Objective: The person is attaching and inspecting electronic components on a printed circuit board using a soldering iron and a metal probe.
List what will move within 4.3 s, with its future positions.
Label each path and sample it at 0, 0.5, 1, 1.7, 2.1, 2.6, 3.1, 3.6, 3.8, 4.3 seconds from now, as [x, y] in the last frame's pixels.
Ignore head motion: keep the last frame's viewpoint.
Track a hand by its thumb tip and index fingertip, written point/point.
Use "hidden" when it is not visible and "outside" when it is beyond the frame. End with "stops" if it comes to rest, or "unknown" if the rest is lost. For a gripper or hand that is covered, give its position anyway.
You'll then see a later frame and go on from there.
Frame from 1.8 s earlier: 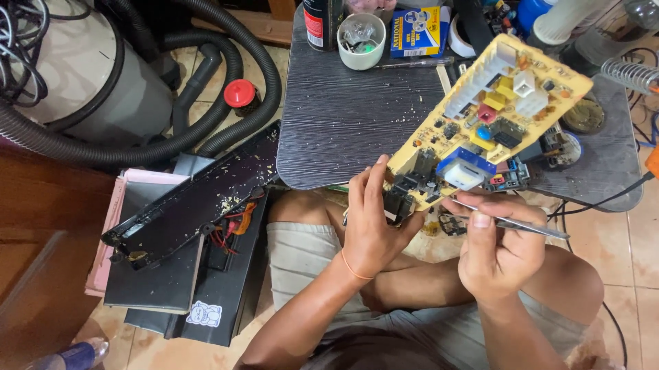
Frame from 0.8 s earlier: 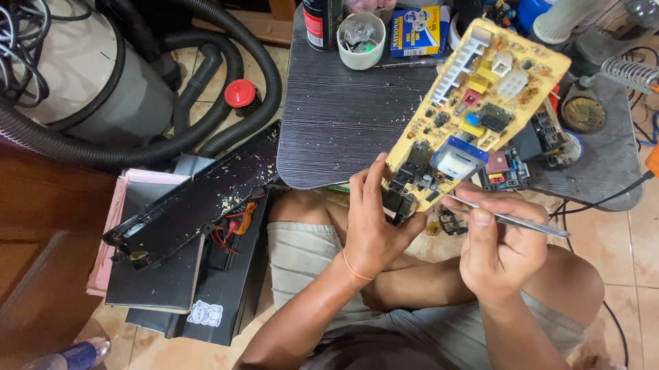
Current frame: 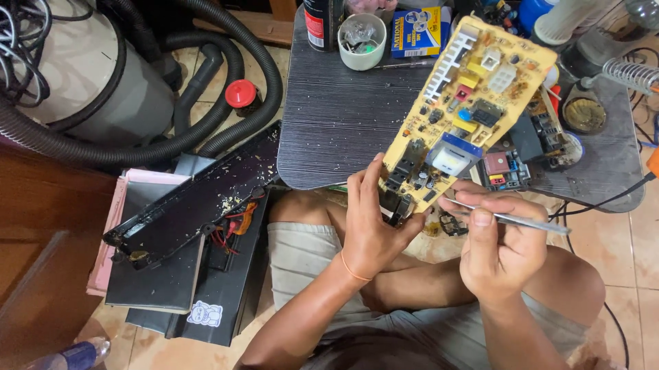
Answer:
long yellow circuit board: [453, 153] [454, 154] [457, 157] [458, 158] [453, 154] [454, 157] [456, 155] [440, 151] stops
metal tweezers: [509, 217] [506, 216] [506, 217] [496, 216] [499, 216] [498, 214] [492, 214] [485, 207] stops
right hand: [481, 212]/[489, 204] [482, 212]/[490, 205] [482, 213]/[490, 204] [473, 212]/[477, 202] [475, 213]/[485, 201] [476, 211]/[483, 199] [471, 210]/[476, 200] [466, 200]/[467, 192] stops

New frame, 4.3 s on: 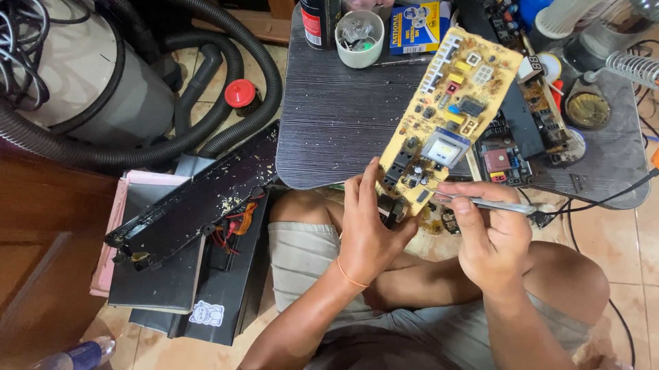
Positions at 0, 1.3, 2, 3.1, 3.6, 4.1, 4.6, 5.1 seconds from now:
long yellow circuit board: [443, 150] [436, 149] [420, 150] stops
metal tweezers: [484, 202] [491, 208] [487, 210] [480, 213] [483, 214] [488, 216] [485, 218] [492, 207]
left hand: [416, 217]/[373, 154] [419, 221]/[376, 157] [433, 227]/[382, 165] [431, 226]/[377, 165] stops
right hand: [465, 197]/[463, 190] [469, 200]/[467, 195] [468, 202]/[466, 195] [459, 206]/[459, 202] [463, 205]/[463, 202] [467, 206]/[468, 202] [467, 208]/[467, 206] [473, 203]/[471, 193]

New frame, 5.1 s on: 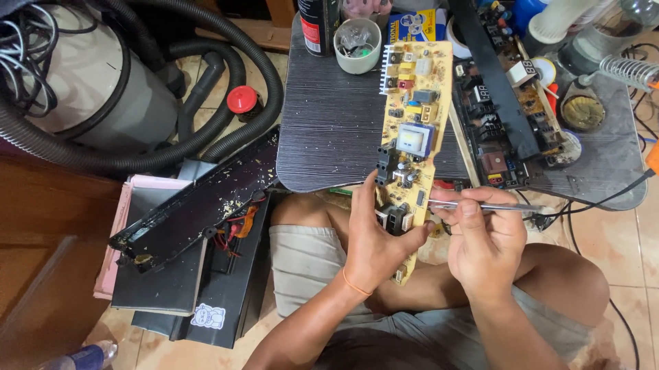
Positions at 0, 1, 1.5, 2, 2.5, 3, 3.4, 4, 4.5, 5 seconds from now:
long yellow circuit board: [412, 152] [415, 152] [408, 152] [411, 152] [416, 152] [415, 154] [402, 146] [383, 135] [384, 139] [382, 141]
metal tweezers: [488, 207] [487, 209] [480, 197] [477, 216] [479, 219] [480, 218] [455, 192] [445, 168] [448, 168] [444, 172]
left hand: [430, 226]/[375, 167] [431, 225]/[373, 166] [429, 226]/[375, 167] [430, 224]/[375, 168] [428, 224]/[371, 164] [428, 224]/[372, 164] [414, 212]/[366, 163] [404, 194]/[356, 158] [410, 195]/[357, 158] [409, 196]/[357, 159]
right hand: [470, 203]/[468, 194] [469, 204]/[465, 197] [473, 198]/[470, 188] [456, 207]/[456, 204] [457, 207]/[456, 206] [458, 206]/[458, 204] [437, 186]/[434, 180] [427, 163]/[424, 160] stops

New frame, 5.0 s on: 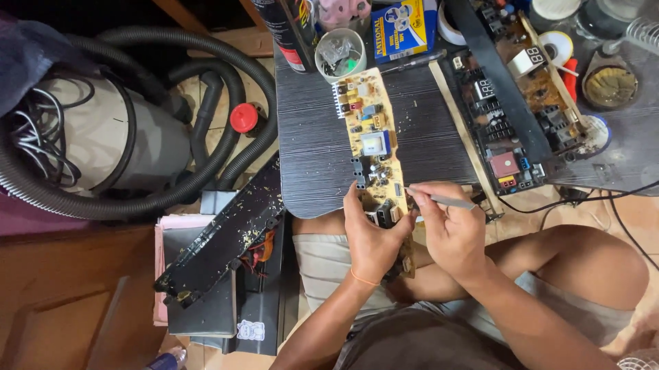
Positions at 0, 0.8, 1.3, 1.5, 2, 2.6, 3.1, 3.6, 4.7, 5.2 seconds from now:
metal tweezers: [441, 198] [449, 183] [442, 194] [437, 200] [447, 180] [445, 188] [447, 190] [445, 190] stops
right hand: [421, 191]/[418, 186] [433, 181]/[428, 178] [419, 189]/[417, 186] [419, 193]/[415, 189] [430, 180]/[424, 177] [426, 188]/[421, 185] [427, 187]/[423, 185] [425, 189]/[421, 187] stops

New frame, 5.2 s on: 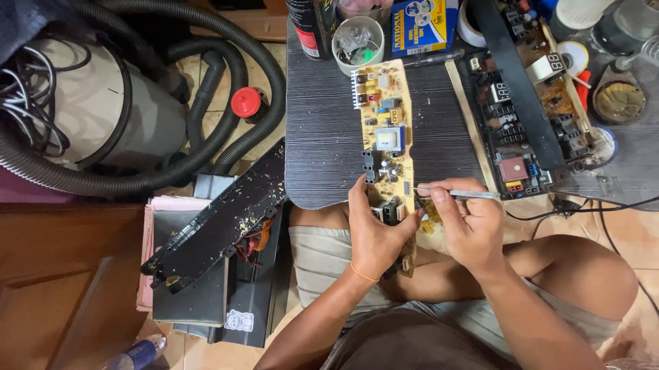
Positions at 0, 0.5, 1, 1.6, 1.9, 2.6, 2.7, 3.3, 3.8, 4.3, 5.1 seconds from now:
metal tweezers: [458, 192] [460, 186] [458, 191] [462, 185] [455, 198] [458, 182] [460, 188] [459, 190] [453, 204] [458, 187] [451, 208]
right hand: [437, 188]/[432, 188] [437, 185]/[430, 185] [437, 186]/[433, 184] [438, 183]/[433, 183] [432, 191]/[429, 189] [439, 181]/[434, 179] [435, 185]/[430, 183] [439, 188]/[431, 188] [430, 196]/[426, 192] [433, 186]/[427, 184] [429, 200]/[424, 196]

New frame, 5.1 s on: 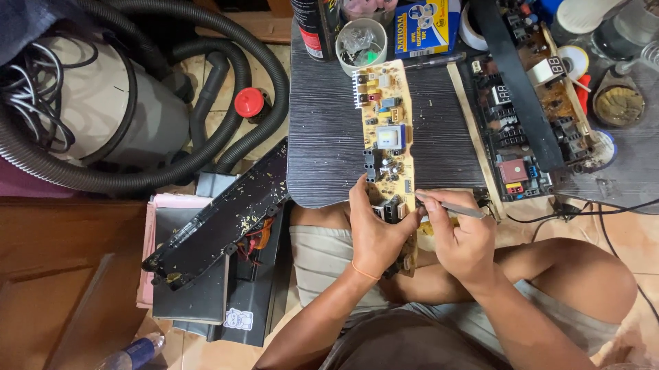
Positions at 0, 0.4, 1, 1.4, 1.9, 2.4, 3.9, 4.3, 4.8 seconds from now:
metal tweezers: [452, 207] [459, 191] [438, 196] [463, 215] [458, 193] [440, 203] [442, 219] [451, 205] [453, 207]
right hand: [430, 199]/[425, 195] [435, 189]/[430, 188] [437, 211]/[440, 219] [445, 219]/[440, 214] [435, 199]/[437, 190] [424, 196]/[428, 196] [424, 210]/[424, 210] [429, 199]/[431, 200] [430, 198]/[433, 200]

